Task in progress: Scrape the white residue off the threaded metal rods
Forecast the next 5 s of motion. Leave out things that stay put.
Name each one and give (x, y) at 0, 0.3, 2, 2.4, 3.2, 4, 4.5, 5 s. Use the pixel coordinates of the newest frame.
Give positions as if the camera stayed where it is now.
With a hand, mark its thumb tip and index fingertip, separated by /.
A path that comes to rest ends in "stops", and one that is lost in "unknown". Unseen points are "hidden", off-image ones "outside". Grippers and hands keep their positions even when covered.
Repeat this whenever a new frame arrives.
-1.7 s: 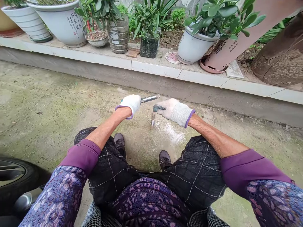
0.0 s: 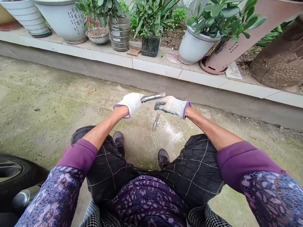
threaded metal rod with white residue: (156, 122) (159, 123) (164, 125) (166, 128) (166, 128) (165, 128) (163, 128) (161, 131)
right hand: (158, 108)/(155, 111) (160, 109)/(158, 111) (161, 100)/(159, 101) (162, 100)/(160, 102) (161, 101)/(158, 102) (160, 99)/(158, 101) (158, 103)/(157, 105) (158, 98)/(156, 100)

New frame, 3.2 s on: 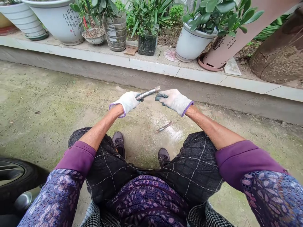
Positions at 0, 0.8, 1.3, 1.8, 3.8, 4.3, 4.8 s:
threaded metal rod with white residue: (143, 95) (145, 102) (139, 98) (144, 98) (147, 103) (139, 99) (145, 98)
threaded metal rod with white residue: (164, 127) (163, 127) (161, 127) (159, 130) (158, 137) (156, 138) (155, 139)
left hand: (139, 102)/(141, 101) (139, 108)/(141, 107) (132, 101)/(133, 101) unknown
right hand: (158, 100)/(156, 101) (157, 98)/(155, 100) (155, 102)/(154, 104) (155, 98)/(153, 99) (156, 100)/(154, 101) (151, 106)/(149, 108) (156, 97)/(154, 98)

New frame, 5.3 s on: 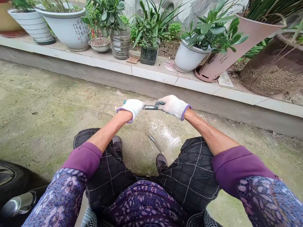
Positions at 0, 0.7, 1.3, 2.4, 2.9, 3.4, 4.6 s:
threaded metal rod with white residue: (147, 107) (154, 103) (152, 109) (142, 98) (144, 108) (141, 98) (139, 105)
threaded metal rod with white residue: (155, 144) (148, 141) (150, 140) (146, 143) (143, 143) (142, 145) (138, 145)
left hand: (142, 112)/(141, 110) (151, 111)/(154, 111) (145, 111)/(146, 111) (137, 104)/(140, 104) (137, 110)/(138, 109) (135, 102)/(137, 102) (134, 109)/(135, 107)
right hand: (158, 107)/(157, 109) (161, 110)/(159, 112) (159, 105)/(158, 107) (146, 106)/(146, 108) (153, 101)/(151, 103) (145, 106)/(144, 108) (145, 109)/(144, 112)

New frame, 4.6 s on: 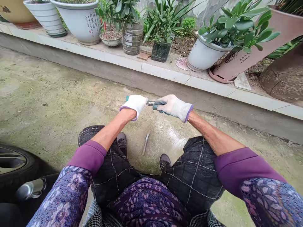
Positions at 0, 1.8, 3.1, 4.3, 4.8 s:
threaded metal rod with white residue: (149, 103) hidden (149, 99) (152, 113) (153, 112)
right hand: (156, 108)/(154, 110) (157, 106)/(154, 108) (152, 109)/(149, 110) (158, 102)/(156, 104) (149, 106)/(148, 108)

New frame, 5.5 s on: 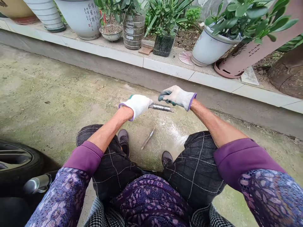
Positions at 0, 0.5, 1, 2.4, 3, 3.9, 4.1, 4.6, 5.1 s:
threaded metal rod with white residue: (156, 107) (150, 86) (152, 82) (178, 92) (159, 109) (155, 103) (153, 93) (152, 104) (157, 107)
threaded metal rod with white residue: (148, 139) (148, 140) (149, 140) (160, 142) (155, 140) (153, 139) stops
left hand: (146, 107)/(146, 107) (153, 94)/(155, 90) (152, 89)/(152, 90) (180, 108)/(179, 109) (147, 104)/(150, 105) (145, 106)/(147, 105) (149, 104)/(152, 103) (142, 105)/(144, 104) (153, 114)/(154, 111)
right hand: (162, 100)/(159, 101) (155, 104)/(153, 106) (159, 102)/(156, 100) (182, 91)/(179, 93) (182, 94)/(179, 96) (172, 97)/(168, 99) (166, 98)/(164, 100) (173, 100)/(170, 102) (169, 99)/(166, 100)

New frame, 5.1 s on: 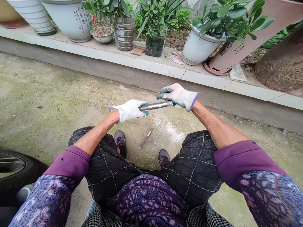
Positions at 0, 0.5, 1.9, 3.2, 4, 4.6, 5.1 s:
threaded metal rod with white residue: (150, 107) (150, 112) (149, 102) (143, 93) (141, 84) (136, 92) (155, 126)
threaded metal rod with white residue: (146, 138) (146, 138) (144, 138) (138, 129) (136, 128) (140, 124) hidden
left hand: (146, 114)/(147, 111) (149, 118)/(149, 116) (149, 109)/(149, 106) (145, 100)/(145, 95) (145, 93)/(145, 89) (147, 83)/(146, 81) (156, 130)/(159, 125)
right hand: (160, 98)/(158, 100) (159, 100)/(155, 101) (155, 102)/(154, 103) (156, 104)/(154, 105) (153, 102)/(150, 104) (166, 102)/(163, 108) (176, 110)/(173, 113)

